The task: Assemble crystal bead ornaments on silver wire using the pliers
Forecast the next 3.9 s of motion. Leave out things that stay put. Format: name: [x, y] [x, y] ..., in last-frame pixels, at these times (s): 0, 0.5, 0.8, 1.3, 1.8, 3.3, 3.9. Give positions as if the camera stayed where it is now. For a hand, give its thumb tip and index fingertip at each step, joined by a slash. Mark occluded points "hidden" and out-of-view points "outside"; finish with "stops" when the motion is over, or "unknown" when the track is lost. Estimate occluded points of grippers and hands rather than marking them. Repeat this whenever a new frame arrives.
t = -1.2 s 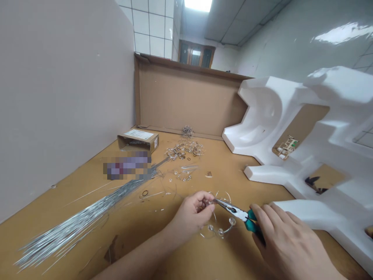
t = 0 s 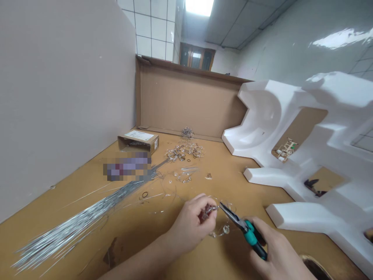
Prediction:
teal-handled needle-nose pliers: [247, 229] [248, 222] [249, 224] [249, 223] [249, 222] [253, 220] [256, 221]
crystal bead and wire ring ornament: [216, 220] [217, 218] [216, 218] [217, 218] [217, 218] [221, 224] [222, 225]
right hand: [257, 249]/[243, 231] [259, 231]/[252, 215] [261, 233]/[252, 218] [269, 230]/[254, 215] [267, 228]/[254, 215] [272, 222]/[257, 212] [278, 223]/[259, 210]

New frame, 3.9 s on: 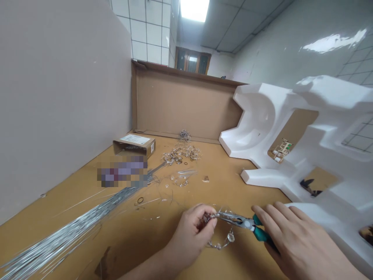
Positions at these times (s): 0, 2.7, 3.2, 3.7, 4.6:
teal-handled needle-nose pliers: [252, 225] hidden hidden hidden [227, 203]
crystal bead and wire ring ornament: [219, 230] [210, 207] [204, 208] [212, 215] [212, 226]
left hand: [214, 220]/[217, 223] [202, 211]/[209, 205] [199, 205]/[204, 205] [208, 200]/[205, 204] [209, 218]/[209, 210]

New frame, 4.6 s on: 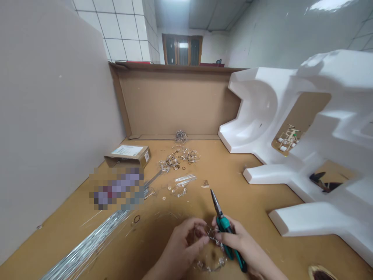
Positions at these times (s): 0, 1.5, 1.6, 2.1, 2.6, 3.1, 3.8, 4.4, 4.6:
teal-handled needle-nose pliers: [224, 226] [231, 217] stops
crystal bead and wire ring ornament: [210, 249] [203, 236] [205, 238] [209, 240] [204, 242] [208, 244] [204, 248] [202, 247] [198, 243]
left hand: [207, 238]/[207, 227] [196, 218]/[196, 222] [197, 219]/[197, 223] [195, 217]/[204, 239] [193, 215]/[191, 242] [196, 213]/[201, 247] [202, 236]/[202, 233] [199, 228]/[202, 231] [194, 221]/[195, 227]
right hand: [217, 236]/[215, 229] [213, 233]/[209, 213] [211, 233]/[205, 217] [214, 224]/[208, 215] [199, 273]/[205, 216] [200, 269]/[200, 227] [205, 266]/[197, 231] [203, 270]/[200, 220] [205, 268]/[203, 217]

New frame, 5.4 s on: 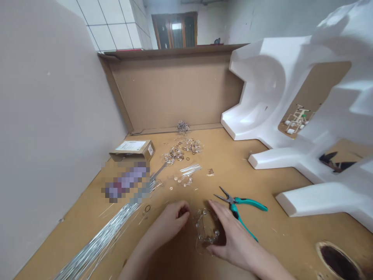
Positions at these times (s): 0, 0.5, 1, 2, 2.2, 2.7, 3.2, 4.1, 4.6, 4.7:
crystal bead and wire ring ornament: [207, 229] [206, 229] [210, 223] [209, 231] [210, 231] [211, 230] [207, 220] [213, 218] [210, 224] [209, 226]
left hand: [189, 214]/[191, 217] [200, 209]/[198, 221] [202, 206]/[201, 220] [201, 211]/[198, 223] [201, 212]/[199, 222] [200, 209]/[197, 219] [197, 203]/[195, 217] [195, 205]/[199, 207] [199, 205]/[207, 200] [200, 206]/[209, 204]
right hand: [213, 248]/[210, 203] [208, 247]/[205, 233] [208, 235]/[204, 229] [216, 216]/[208, 214] [210, 212]/[203, 210] [219, 203]/[212, 200] [207, 251]/[204, 197] [206, 232]/[216, 188] [203, 238]/[210, 194] [202, 240]/[209, 196]

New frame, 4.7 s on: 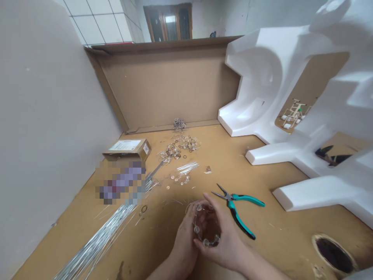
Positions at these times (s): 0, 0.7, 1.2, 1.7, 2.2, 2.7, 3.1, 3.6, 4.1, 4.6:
crystal bead and wire ring ornament: [207, 226] [208, 221] [208, 216] [207, 216] [207, 219] [207, 216] [207, 217] stops
left hand: [197, 206]/[206, 202] [199, 206]/[202, 195] [197, 203]/[198, 208] [198, 209]/[203, 205] [193, 201]/[194, 208] [198, 212]/[196, 216] [195, 215]/[196, 221] [199, 217]/[202, 224] [198, 210]/[197, 218] [197, 207]/[197, 217]
right hand: [199, 239]/[206, 195] [199, 239]/[206, 195] [206, 227]/[207, 191] [212, 225]/[206, 192] [210, 225]/[205, 194] [210, 222]/[206, 193] [212, 222]/[205, 194] [212, 220]/[205, 192] [210, 227]/[204, 192] [209, 232]/[203, 193]

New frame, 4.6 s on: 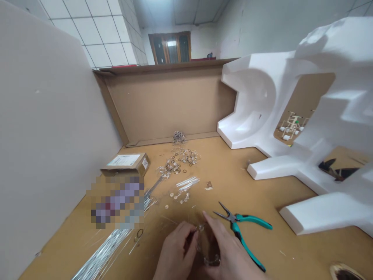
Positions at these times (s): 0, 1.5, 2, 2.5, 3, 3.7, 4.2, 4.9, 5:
crystal bead and wire ring ornament: [207, 244] [207, 256] stops
short silver wire piece: hidden hidden hidden hidden [200, 202] [210, 212] [220, 222] stops
left hand: [198, 231]/[199, 243] [179, 217]/[181, 224] [188, 182]/[187, 177] unknown
right hand: [213, 262]/[205, 213] [227, 217]/[224, 221] [229, 209]/[229, 218] [229, 209]/[228, 218] [225, 216]/[217, 211] [224, 221]/[219, 227] [222, 223]/[224, 226] [224, 231]/[225, 230] [224, 229]/[225, 230]

